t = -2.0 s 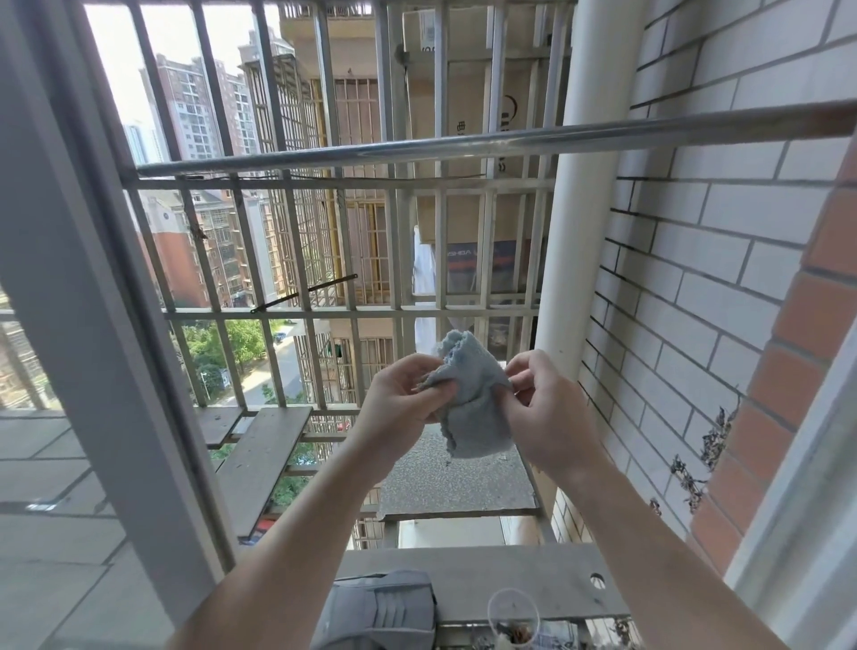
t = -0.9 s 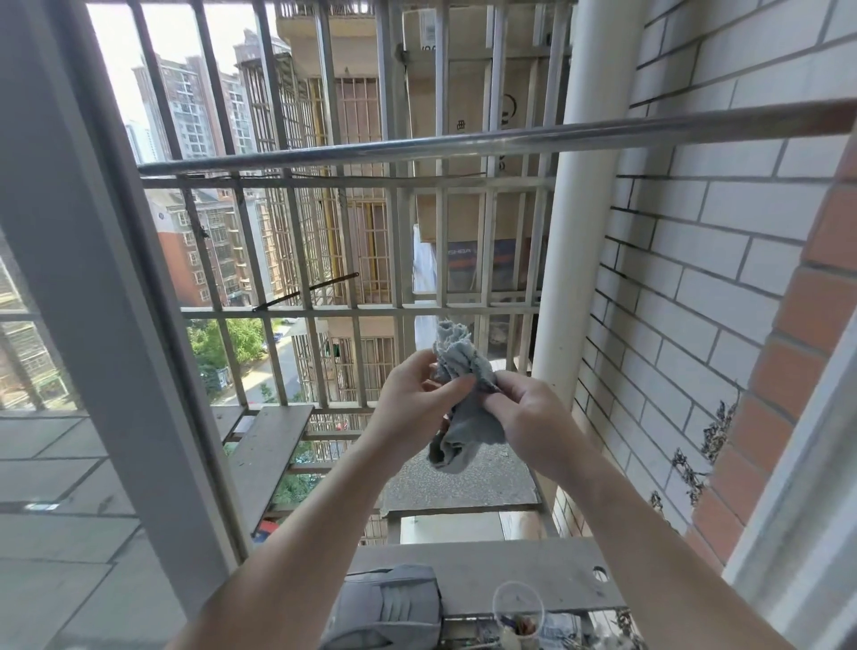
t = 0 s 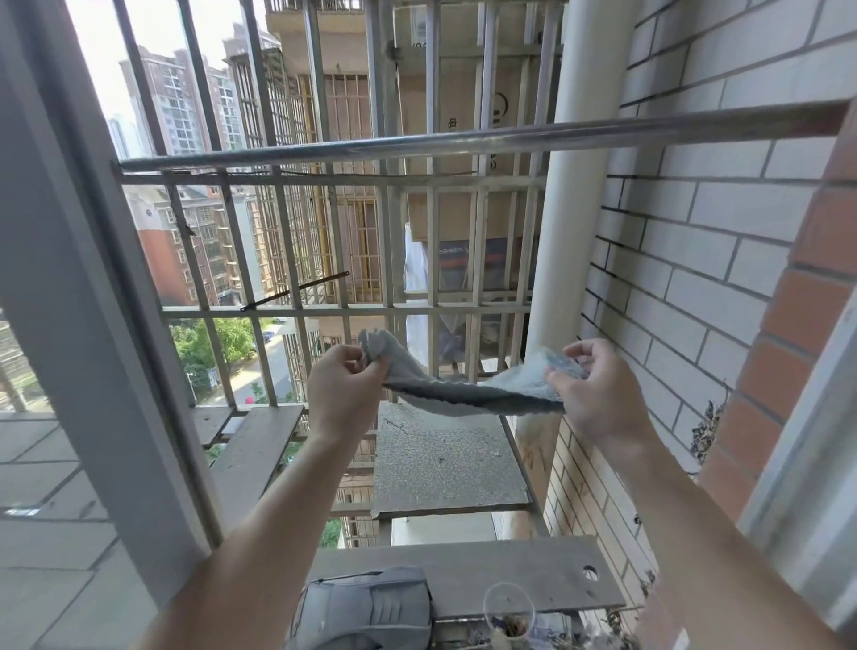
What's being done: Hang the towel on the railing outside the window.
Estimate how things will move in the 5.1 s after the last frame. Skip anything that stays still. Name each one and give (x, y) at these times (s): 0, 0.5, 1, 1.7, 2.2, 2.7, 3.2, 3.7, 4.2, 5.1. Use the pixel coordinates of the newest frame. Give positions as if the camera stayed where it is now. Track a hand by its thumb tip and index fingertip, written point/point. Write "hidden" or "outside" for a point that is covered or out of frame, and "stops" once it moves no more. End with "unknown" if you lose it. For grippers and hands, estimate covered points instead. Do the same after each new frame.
grey-green towel: (463, 395) (463, 404) (465, 408) (461, 412) (463, 409) (460, 430) (478, 447) (485, 345) (499, 208) (503, 183)
left hand: (389, 350)/(382, 361) (387, 352)/(389, 365) (384, 355)/(394, 362) (382, 348)/(381, 364) (384, 358)/(385, 354) (378, 351)/(383, 351) (371, 334)/(376, 333) (370, 233)/(375, 234) (378, 78)/(380, 73) (424, 48)/(414, 41)
right hand: (552, 364)/(562, 350) (533, 397)/(529, 368) (523, 411)/(532, 367) (540, 388)/(531, 380) (546, 375)/(536, 385) (555, 367)/(549, 372) (558, 351)/(551, 356) (586, 220)/(576, 223) (616, 48)/(605, 54) (612, 43)/(599, 34)

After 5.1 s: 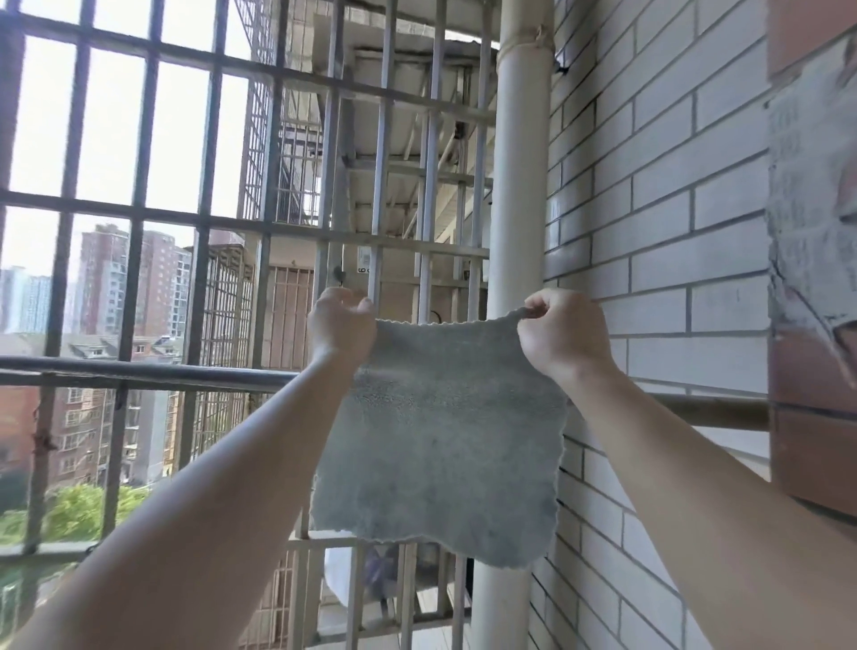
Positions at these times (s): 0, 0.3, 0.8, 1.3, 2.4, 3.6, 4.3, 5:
grey-green towel: (441, 432) (443, 449) (441, 461) (444, 468) (437, 435) (431, 439) (433, 451) (437, 476)
left hand: (363, 298)/(354, 290) (369, 323)/(360, 306) (363, 322)/(369, 324) (350, 386)/(360, 372) (357, 351)/(362, 349) (329, 367)/(338, 363) (331, 373)/(332, 352) (341, 403)/(339, 359)
right hand: (536, 323)/(523, 312) (529, 342)/(520, 333) (515, 363)/(515, 372) (542, 396)/(531, 389) (541, 354)/(534, 363) (526, 362)/(522, 373) (534, 364)/(530, 371) (547, 407)/(560, 386)

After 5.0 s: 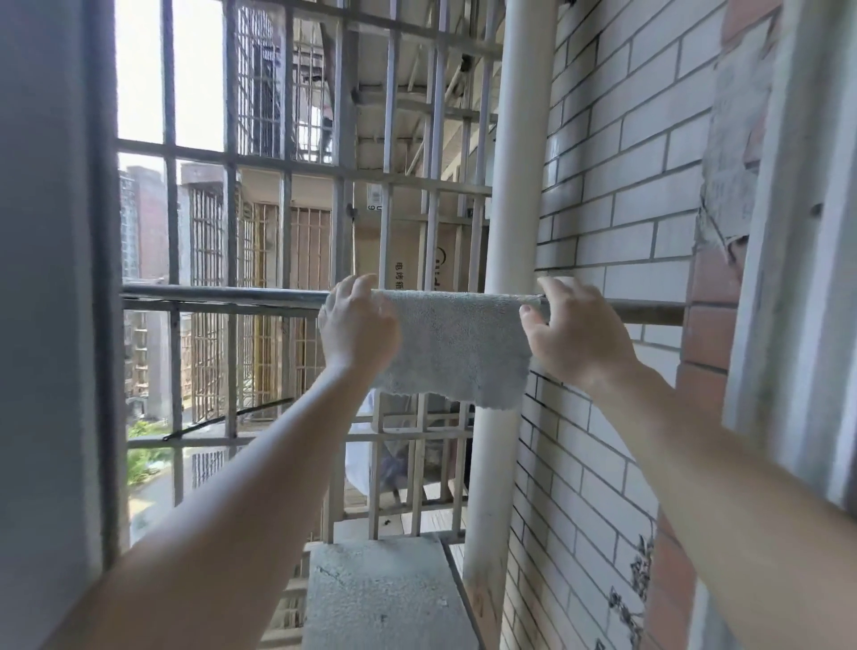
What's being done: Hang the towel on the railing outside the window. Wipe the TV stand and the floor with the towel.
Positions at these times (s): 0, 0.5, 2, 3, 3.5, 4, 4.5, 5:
grey-green towel: (453, 342) (459, 395) (459, 395) (459, 395) (459, 395) hidden hidden hidden
left hand: (378, 307)/(374, 276) (410, 388)/(388, 353) outside unknown
right hand: (529, 305)/(540, 293) (543, 408)/(549, 369) outside unknown

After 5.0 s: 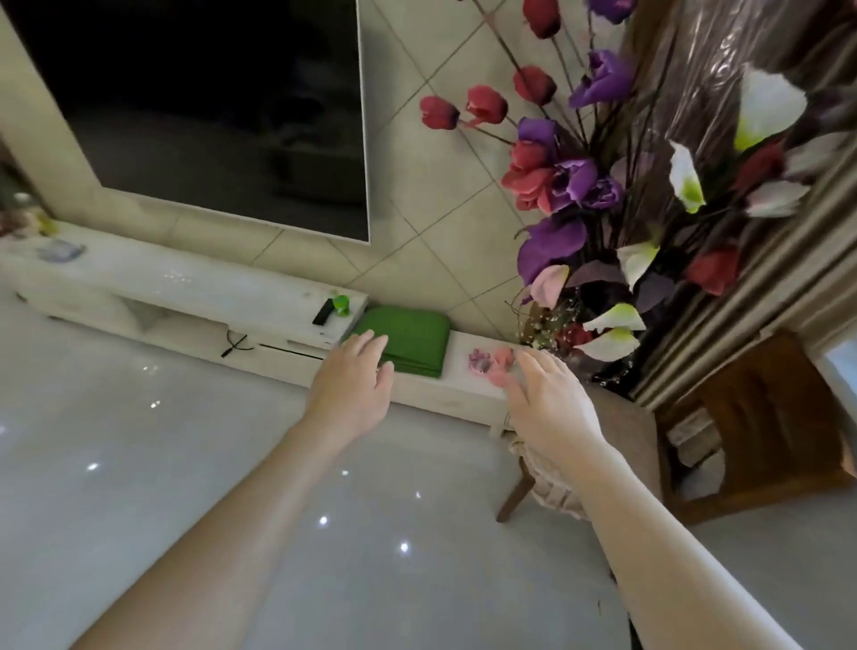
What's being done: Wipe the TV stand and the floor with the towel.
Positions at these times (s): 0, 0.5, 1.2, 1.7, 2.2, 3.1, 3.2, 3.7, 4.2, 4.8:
left hand: (385, 360)/(378, 338) (252, 326)/(255, 325) (143, 279)/(136, 271) (38, 262)/(36, 254) outside outside outside outside outside outside
right hand: (514, 371)/(517, 359) (364, 318)/(374, 301) (237, 251)/(241, 242) (135, 236)/(145, 228) (77, 217)/(89, 212) outside outside outside outside/(3, 145) outside/(16, 156)

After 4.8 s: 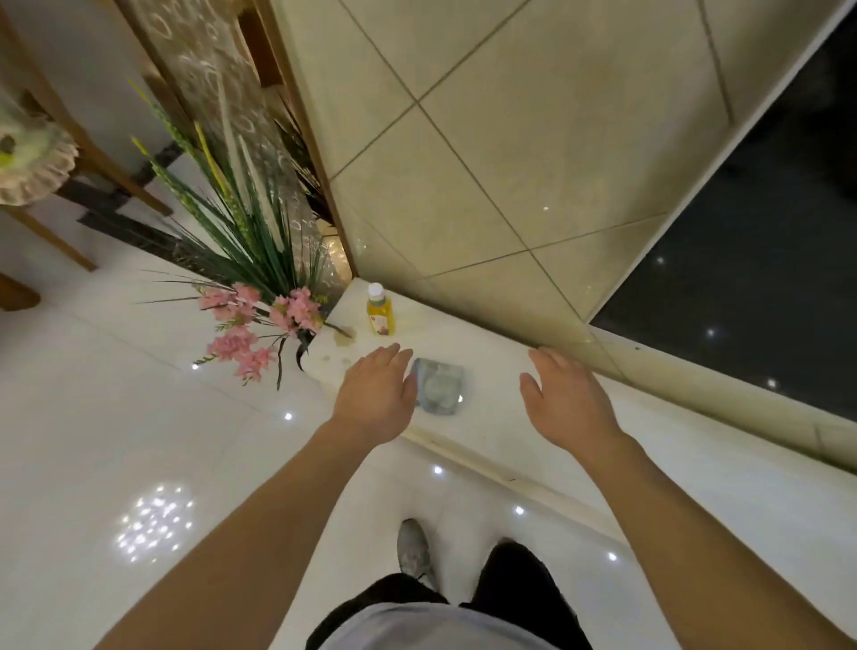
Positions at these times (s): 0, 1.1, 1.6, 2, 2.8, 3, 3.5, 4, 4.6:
folded grey cloth with blue edge: (438, 386) (438, 386) (435, 380) (429, 388) (396, 439) (375, 466) (313, 495) (299, 500) (312, 483)
left hand: (411, 373)/(406, 350) (447, 398)/(445, 377) (440, 394)/(445, 385) (437, 394)/(440, 390) (400, 443)/(402, 436) (377, 470)/(380, 460) (317, 497)/(314, 485) (301, 502)/(299, 494) (318, 483)/(313, 475)
right hand: (526, 373)/(534, 349) (492, 390)/(498, 384) (491, 398)/(496, 389) (486, 403)/(492, 398) (453, 443)/(460, 433) (432, 464)/(439, 451) (362, 481)/(368, 466) (339, 479)/(344, 468) (343, 464)/(345, 457)

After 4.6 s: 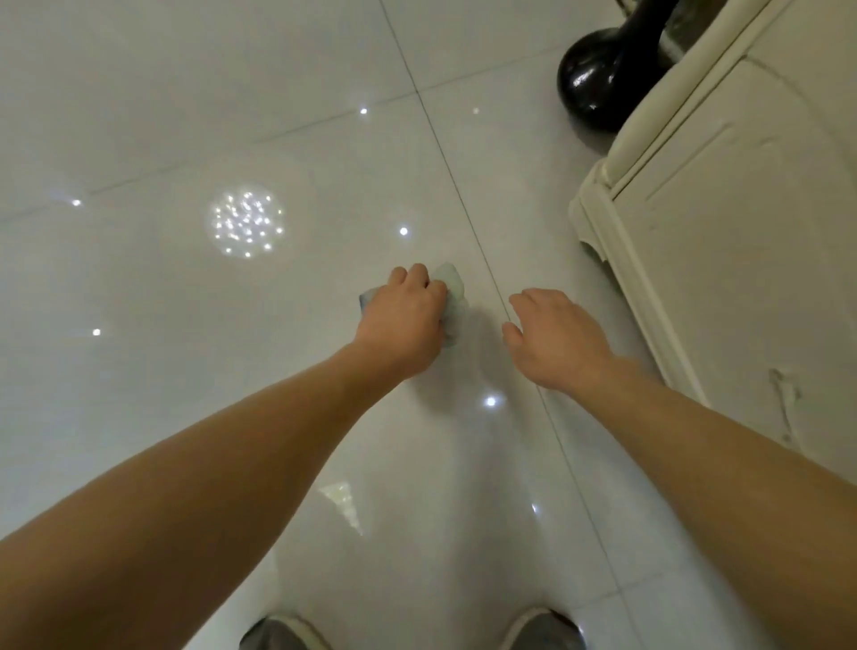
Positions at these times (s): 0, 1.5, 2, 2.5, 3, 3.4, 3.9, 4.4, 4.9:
folded grey cloth with blue edge: (422, 304) (405, 286) (299, 315) (206, 346) (120, 389) (93, 439) (121, 502) (207, 472) (332, 408)
left hand: (434, 316)/(434, 291) (428, 288)/(429, 251) (319, 314)/(317, 276) (223, 343)/(218, 307) (138, 381)/(126, 348) (113, 431)/(99, 398) (146, 491)/(135, 450) (240, 464)/(231, 418) (365, 409)/(362, 362)
right hand: (511, 326)/(520, 317) (484, 307)/(480, 267) (383, 317)/(376, 278) (293, 344)/(283, 306) (257, 357)/(238, 325) (255, 358)/(241, 326) (258, 356)/(239, 327) (307, 352)/(288, 320) (427, 320)/(411, 285)

